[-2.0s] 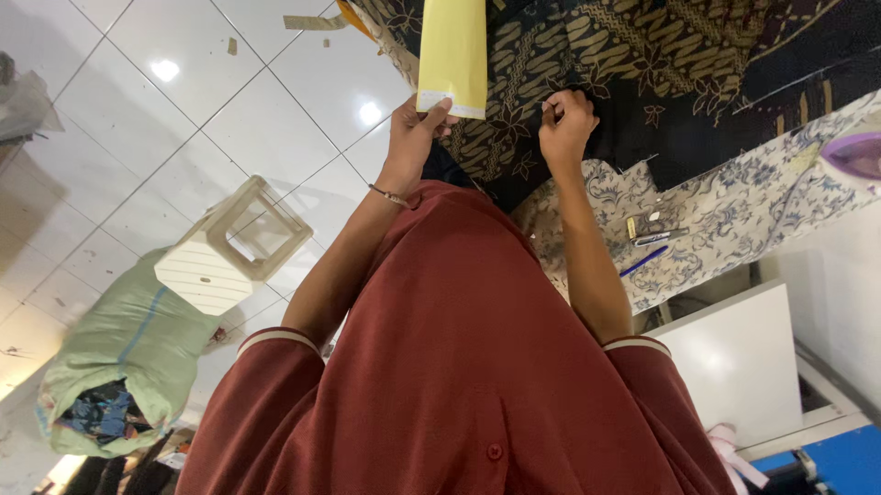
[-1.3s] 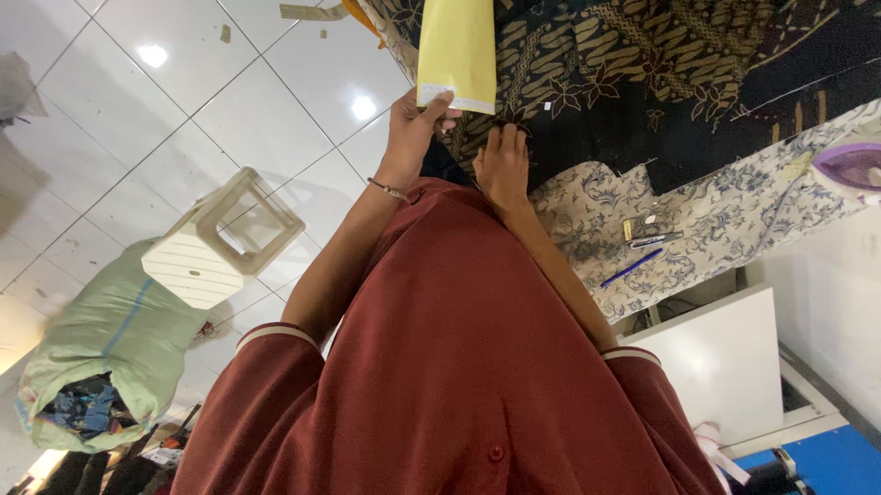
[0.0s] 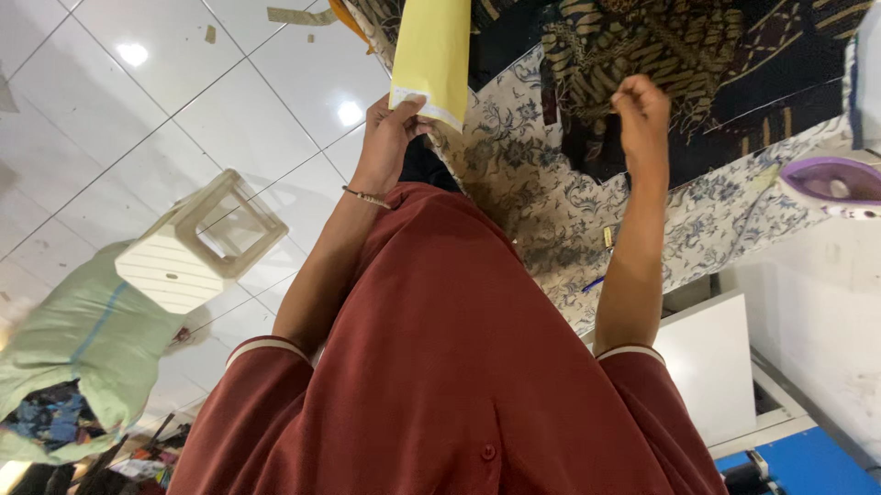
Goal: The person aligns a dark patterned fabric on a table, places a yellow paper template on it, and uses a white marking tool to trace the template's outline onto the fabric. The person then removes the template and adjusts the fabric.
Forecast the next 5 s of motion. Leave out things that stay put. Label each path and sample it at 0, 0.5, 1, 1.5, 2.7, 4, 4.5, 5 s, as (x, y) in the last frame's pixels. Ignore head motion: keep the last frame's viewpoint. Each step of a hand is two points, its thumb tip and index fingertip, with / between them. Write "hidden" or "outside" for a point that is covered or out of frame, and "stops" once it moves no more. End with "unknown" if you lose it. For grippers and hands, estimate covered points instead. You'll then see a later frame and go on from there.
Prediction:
yellow paper sheet: (432, 58) (414, 59) (416, 67) (420, 68) (422, 77) (404, 73) (387, 74) (387, 73)
dark patterned batik fabric: (633, 66) (594, 90) (580, 93) (584, 92) (574, 95) (566, 98) (565, 100) (619, 87)
left hand: (417, 98)/(427, 99) (399, 91)/(409, 88) (398, 92)/(405, 94) (397, 92)/(405, 95) (404, 96)/(413, 98) (377, 94)/(389, 98) (357, 90)/(365, 92) (361, 95)/(370, 98)
right hand: (615, 96)/(614, 103) (487, 150)/(490, 147) (451, 161)/(457, 151) (462, 162)/(465, 159) (472, 161)/(470, 155) (526, 145)/(524, 143) (533, 149)/(525, 139) (736, 61)/(743, 51)

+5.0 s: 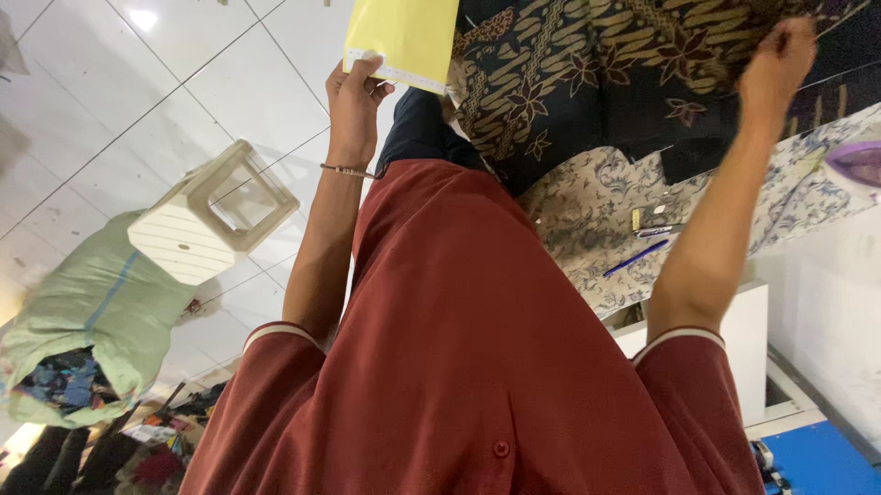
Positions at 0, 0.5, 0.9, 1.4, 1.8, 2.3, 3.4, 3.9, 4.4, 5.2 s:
yellow paper sheet: (402, 36) (442, 39) (461, 47) (471, 45) (451, 38) (424, 43) (408, 42) (426, 25) outside outside
dark patterned batik fabric: (647, 62) (616, 63) (616, 63) (616, 63) (616, 63) (616, 63) (620, 64) (638, 63) (642, 73) (699, 61)
small white sticker: hidden hidden hidden hidden (549, 82) (546, 97) (569, 106) (569, 106) (569, 106) hidden
left hand: (373, 59)/(382, 63) (439, 84)/(449, 83) (464, 103)/(479, 104) (465, 99)/(481, 96) (422, 77)/(437, 85) (385, 59)/(404, 62) (381, 51)/(403, 55) (416, 30)/(431, 26) outside (582, 17)/outside
right hand: (779, 37)/(787, 25) (471, 109)/(484, 81) (477, 105)/(486, 93) (480, 103)/(484, 99) (548, 87)/(548, 86) (553, 91)/(579, 87) (526, 116)/(527, 116) (550, 129)/(544, 111) (518, 130)/(520, 125) (770, 64)/(806, 77)

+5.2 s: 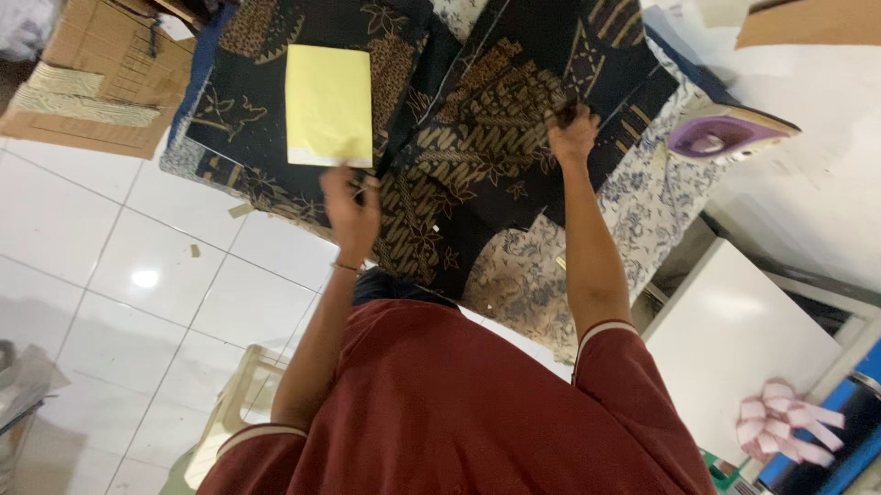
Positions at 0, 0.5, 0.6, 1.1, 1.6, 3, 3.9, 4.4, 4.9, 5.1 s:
dark patterned batik fabric: (489, 144) (474, 147) (470, 151) (473, 169) (449, 184) (447, 200) (449, 188) stops
left hand: (370, 178)/(350, 162) (403, 159)/(392, 143) (396, 158)/(387, 143) (365, 160)/(366, 160) (372, 197)/(366, 182) (431, 190)/(414, 184) (415, 163)/(406, 159) unknown
right hand: (546, 115)/(580, 109) (524, 131)/(539, 125) (527, 149)/(537, 140) (427, 270)/(425, 252) (419, 242)/(419, 229) (460, 223)/(468, 209) (495, 201)/(504, 214) unknown

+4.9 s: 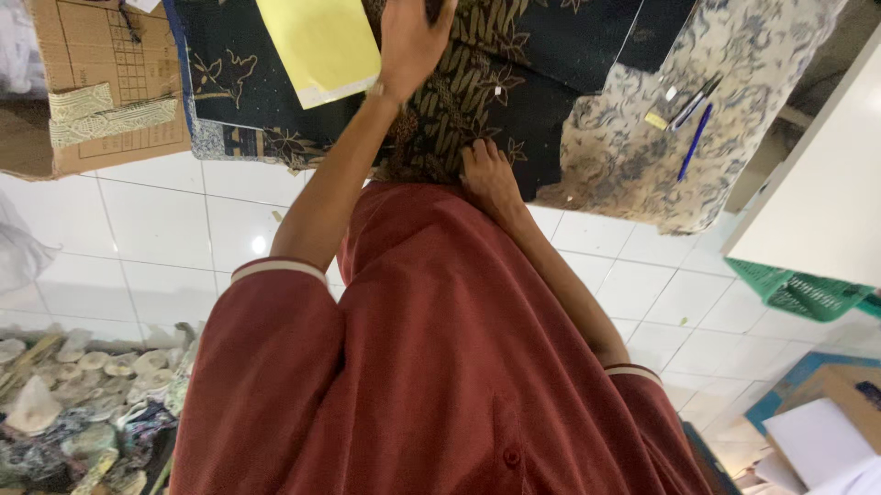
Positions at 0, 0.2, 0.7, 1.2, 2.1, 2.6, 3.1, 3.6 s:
dark patterned batik fabric: (489, 76) (490, 82) (476, 106) (474, 110) (519, 83) (512, 78) (507, 74) (497, 92)
right hand: (467, 168)/(467, 152) (471, 161)/(471, 150) (454, 167)/(458, 149) (453, 159)/(451, 148) (530, 124)/(531, 112) (556, 136)/(582, 117) (475, 165)/(483, 150) (490, 154)/(490, 144)

